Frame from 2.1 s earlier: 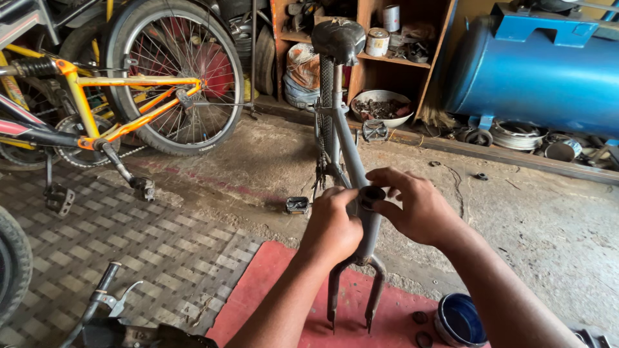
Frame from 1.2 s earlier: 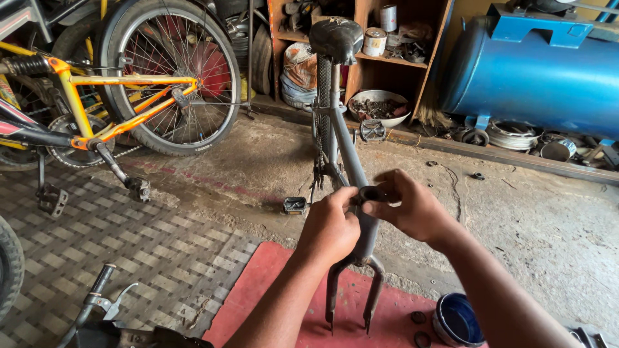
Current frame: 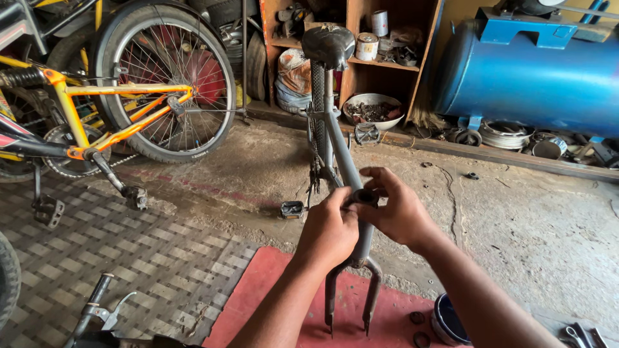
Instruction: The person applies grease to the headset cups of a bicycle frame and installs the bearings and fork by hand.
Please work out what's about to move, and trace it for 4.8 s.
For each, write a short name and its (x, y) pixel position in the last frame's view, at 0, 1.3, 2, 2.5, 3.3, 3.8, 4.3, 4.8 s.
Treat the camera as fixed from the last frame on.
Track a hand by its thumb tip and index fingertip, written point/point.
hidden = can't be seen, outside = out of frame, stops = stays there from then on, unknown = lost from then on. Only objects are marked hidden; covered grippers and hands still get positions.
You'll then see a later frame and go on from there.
right hand: (359, 209)/(362, 170) (356, 213)/(361, 188) (369, 217)/(370, 190) (366, 220)/(367, 188) (391, 200)/(386, 170) (394, 202)/(382, 172) (373, 203)/(363, 187) (354, 211)/(366, 195)

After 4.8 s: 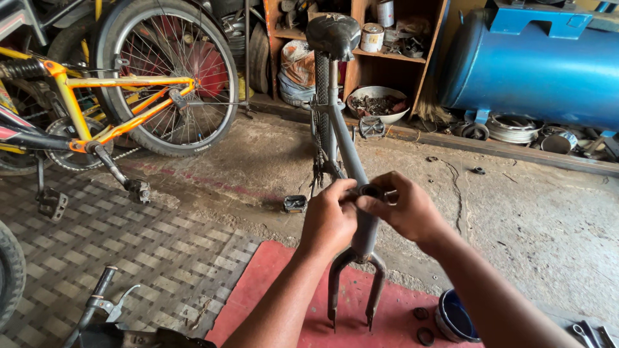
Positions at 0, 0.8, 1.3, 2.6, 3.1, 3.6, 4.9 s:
left hand: (352, 202)/(354, 182) (373, 220)/(360, 192) stops
right hand: (359, 205)/(371, 188) (363, 204)/(367, 184) (369, 203)/(365, 179) (370, 208)/(373, 168) (361, 208)/(366, 186) (365, 203)/(368, 176) (360, 205)/(367, 181)

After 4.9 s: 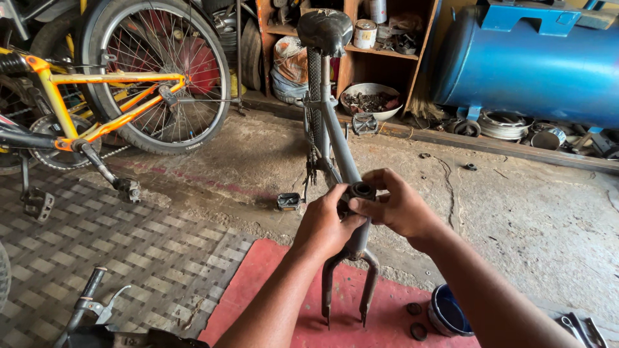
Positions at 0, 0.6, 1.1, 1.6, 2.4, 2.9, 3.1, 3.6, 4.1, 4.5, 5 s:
dark threaded headset cup: (363, 190) (362, 191) (363, 191) (361, 190) (359, 194) (352, 189) (383, 188) (350, 189) (363, 183) (360, 188) (360, 189)
left hand: (365, 216)/(355, 190) (364, 218)/(354, 190) (365, 217)/(354, 188) (362, 219)/(351, 187) (343, 238)/(330, 211) (330, 216)/(319, 189) (329, 208)/(320, 181) (342, 215)/(331, 184) (365, 215)/(351, 185) (363, 214)/(352, 189) (360, 214)/(351, 188)
right hand: (354, 203)/(360, 178) (359, 204)/(358, 184) (357, 205)/(360, 180) (363, 200)/(358, 178) (365, 211)/(375, 164) (360, 209)/(365, 166) (372, 208)/(375, 161) (355, 203)/(351, 173) (355, 196)/(363, 172) (357, 198)/(362, 175) (361, 198)/(355, 177)

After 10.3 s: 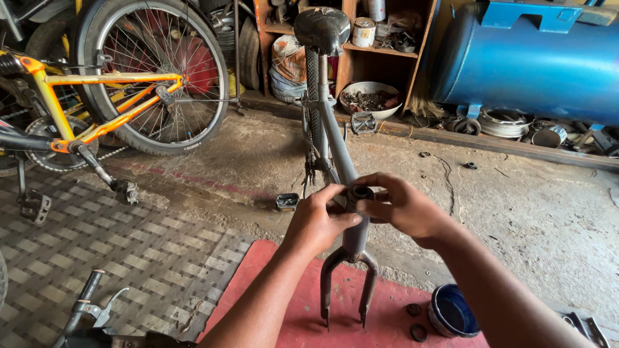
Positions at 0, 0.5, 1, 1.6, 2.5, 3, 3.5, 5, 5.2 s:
right hand: (355, 206)/(356, 186) (353, 208)/(356, 175) (360, 205)/(353, 180) (358, 205)/(359, 160) (354, 206)/(359, 169) (357, 206)/(355, 167) (356, 207)/(359, 172) (351, 203)/(357, 185) (356, 205)/(359, 185)

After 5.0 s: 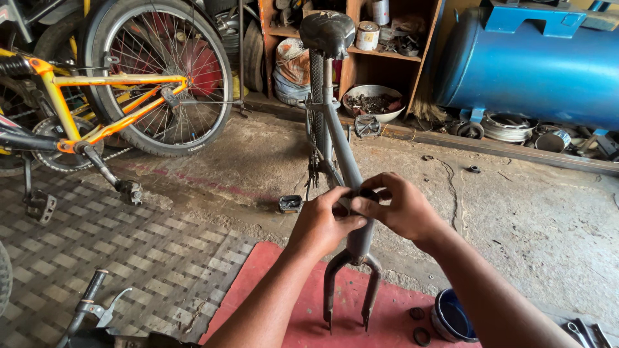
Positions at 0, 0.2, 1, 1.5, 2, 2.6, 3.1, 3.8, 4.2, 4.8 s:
left hand: (364, 222)/(355, 194) (364, 222)/(355, 194) (361, 220)/(350, 192) (363, 221)/(353, 192) (362, 220)/(353, 192) (363, 221)/(354, 193) (362, 219)/(351, 191) (363, 221)/(351, 190) (363, 221)/(352, 191) (385, 215)/(359, 194)
right hand: (355, 206)/(360, 187) (359, 207)/(362, 187) (354, 208)/(356, 186) (354, 205)/(363, 189) (356, 206)/(362, 191) (356, 205)/(359, 189) (354, 206)/(359, 189) (353, 207)/(356, 186) (356, 204)/(356, 189) (404, 184)/(402, 169)

